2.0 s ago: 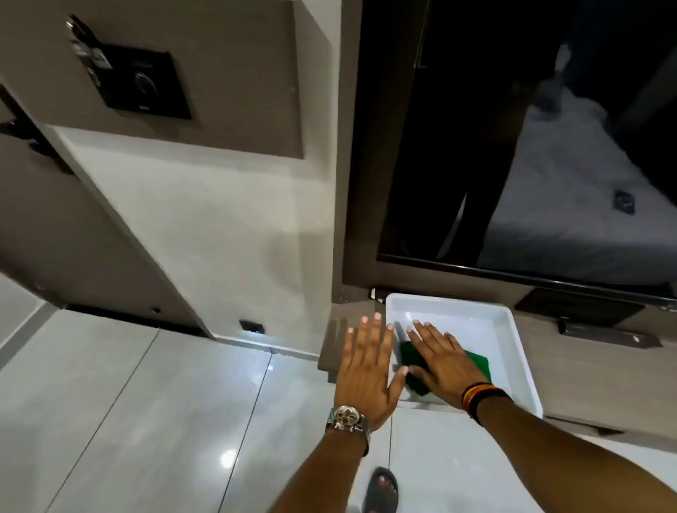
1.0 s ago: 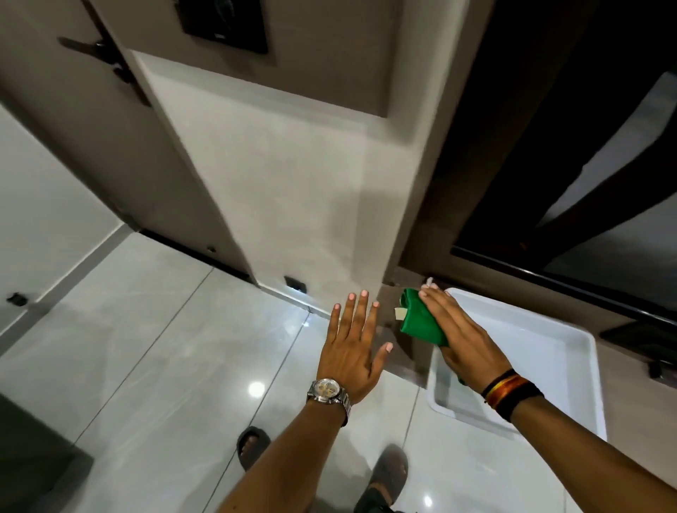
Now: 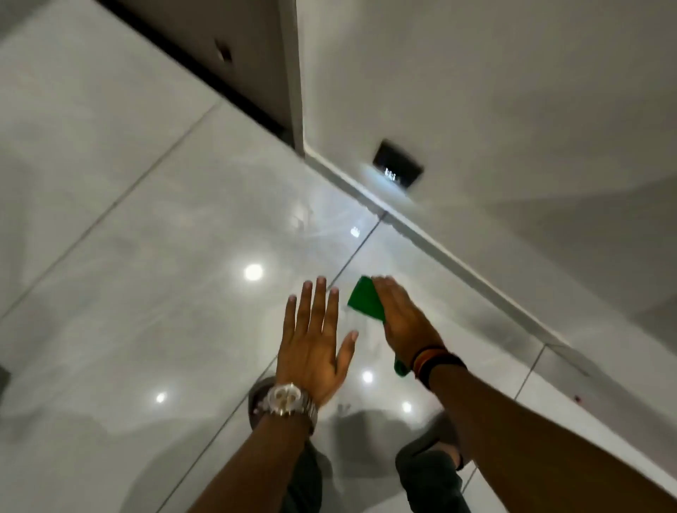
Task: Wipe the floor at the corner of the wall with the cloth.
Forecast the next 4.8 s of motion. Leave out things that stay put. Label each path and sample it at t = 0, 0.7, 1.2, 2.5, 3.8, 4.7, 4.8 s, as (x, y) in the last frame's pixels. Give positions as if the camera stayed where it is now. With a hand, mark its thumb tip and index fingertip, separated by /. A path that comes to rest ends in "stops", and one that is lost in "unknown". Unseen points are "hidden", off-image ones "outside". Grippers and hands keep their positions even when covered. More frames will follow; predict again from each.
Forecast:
green cloth: (379, 312) (375, 277) (402, 260) (341, 214) (318, 195) (365, 224) (394, 247)
left hand: (354, 330)/(333, 286) (332, 235)/(314, 215) (329, 232)/(310, 212) (326, 236)/(310, 214) stops
right hand: (392, 311)/(378, 278) (360, 286)/(359, 262) (398, 263)/(397, 243) (331, 221)/(326, 203) (309, 199)/(298, 187) (353, 229)/(355, 209) (383, 250)/(385, 230)

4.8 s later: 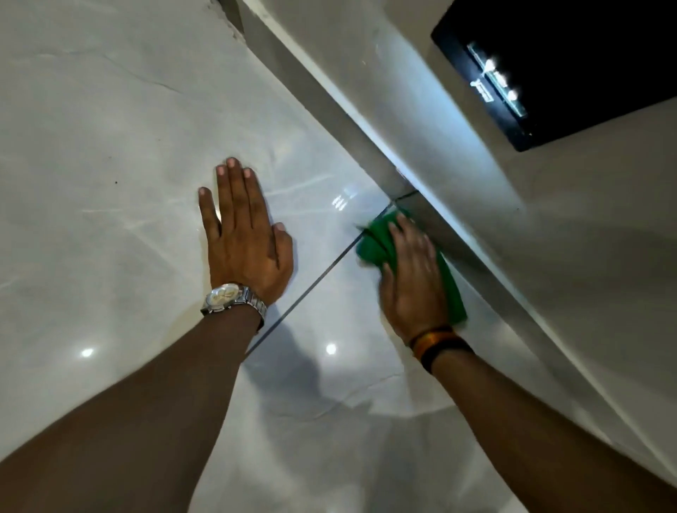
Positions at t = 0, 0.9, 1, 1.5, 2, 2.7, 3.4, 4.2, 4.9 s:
green cloth: (410, 264) (417, 308) (420, 297) (366, 209) (347, 202) (471, 338) (412, 272) (374, 234) (463, 383)
left hand: (273, 224)/(239, 169) (273, 225)/(238, 169) (272, 225)/(238, 169) (274, 225)/(240, 169) (274, 225)/(240, 170) (274, 224)/(240, 170) (273, 225)/(239, 169) (273, 227)/(241, 172) (241, 414)/(206, 307)
right hand: (386, 263)/(397, 225) (374, 321)/(387, 275) (383, 296)/(393, 253) (340, 212)/(334, 168) (317, 211)/(318, 156) (434, 341)/(442, 298) (376, 277)/(379, 233) (346, 241)/(339, 197) (460, 382)/(432, 313)

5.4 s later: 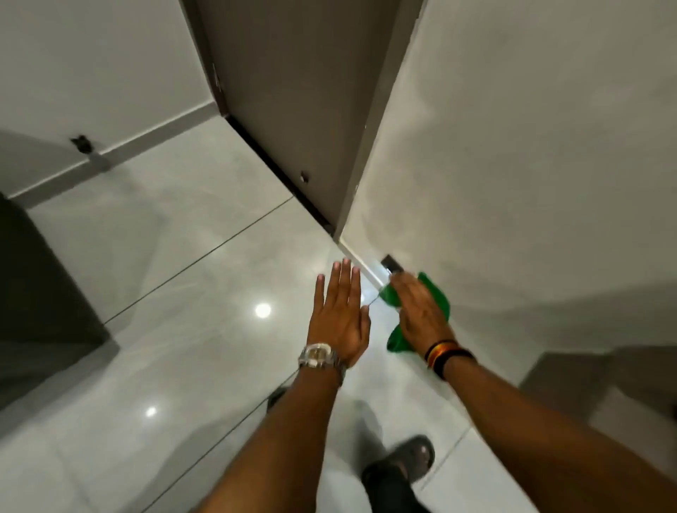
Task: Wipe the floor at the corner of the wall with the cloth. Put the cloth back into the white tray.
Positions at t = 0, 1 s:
green cloth: (415, 311) outside
left hand: (364, 307)/(352, 269) outside
right hand: (409, 323)/(397, 285) outside

